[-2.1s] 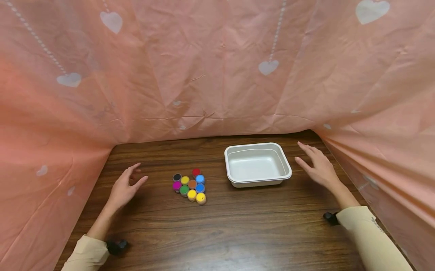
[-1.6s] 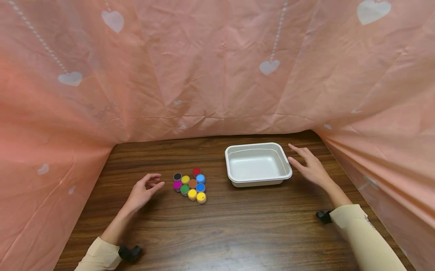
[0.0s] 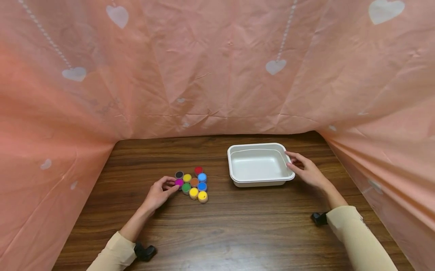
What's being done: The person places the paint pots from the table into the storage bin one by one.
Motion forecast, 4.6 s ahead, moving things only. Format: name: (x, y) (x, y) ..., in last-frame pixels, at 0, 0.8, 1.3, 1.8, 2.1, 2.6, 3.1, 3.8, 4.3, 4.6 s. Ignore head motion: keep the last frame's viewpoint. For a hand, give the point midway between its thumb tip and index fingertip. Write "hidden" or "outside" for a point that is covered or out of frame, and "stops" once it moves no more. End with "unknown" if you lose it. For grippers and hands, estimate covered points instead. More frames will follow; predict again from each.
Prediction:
magenta-lidded paint pot: (179, 184) (179, 183) (179, 183) (177, 181) (176, 179) (182, 170) (206, 161) (244, 155) (261, 151) (267, 151)
left hand: (181, 183) (182, 184) (182, 183) (180, 182) (179, 178) (186, 170) (209, 161) (247, 155) (264, 152) (271, 151)

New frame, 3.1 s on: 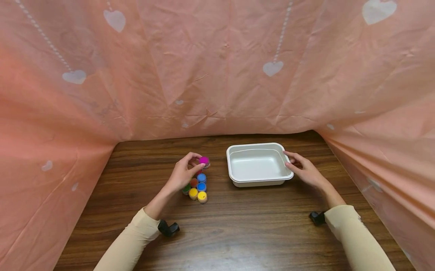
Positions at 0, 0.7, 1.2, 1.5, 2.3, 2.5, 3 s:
magenta-lidded paint pot: (205, 162) (242, 155) (259, 151) (266, 151) (268, 155) (268, 157) (266, 159)
left hand: (208, 161) (246, 155) (263, 152) (269, 151) (271, 156) (272, 157) (268, 159)

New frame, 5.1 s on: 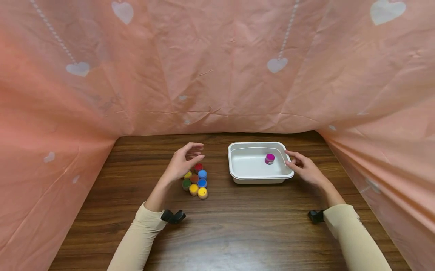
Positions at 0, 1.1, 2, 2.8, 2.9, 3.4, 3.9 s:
black-lidded paint pot: (180, 172) (180, 172) (179, 172) (180, 165) (182, 163) (198, 160) (220, 157)
left hand: (208, 151) (184, 167) (185, 171) (186, 163) (187, 162) (204, 159) (226, 156)

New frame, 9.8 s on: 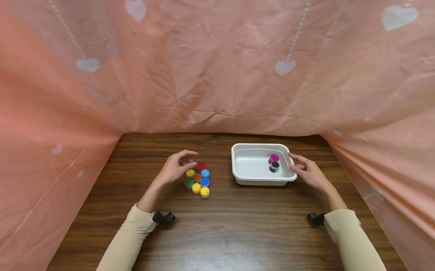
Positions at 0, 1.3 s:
left hand: (201, 160) (195, 172)

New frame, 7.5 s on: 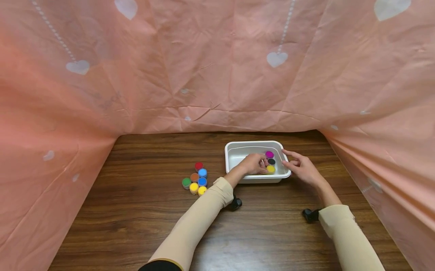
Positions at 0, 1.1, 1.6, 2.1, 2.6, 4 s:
left hand: (271, 170) (273, 170) (272, 163) (241, 156) (205, 157) (202, 165)

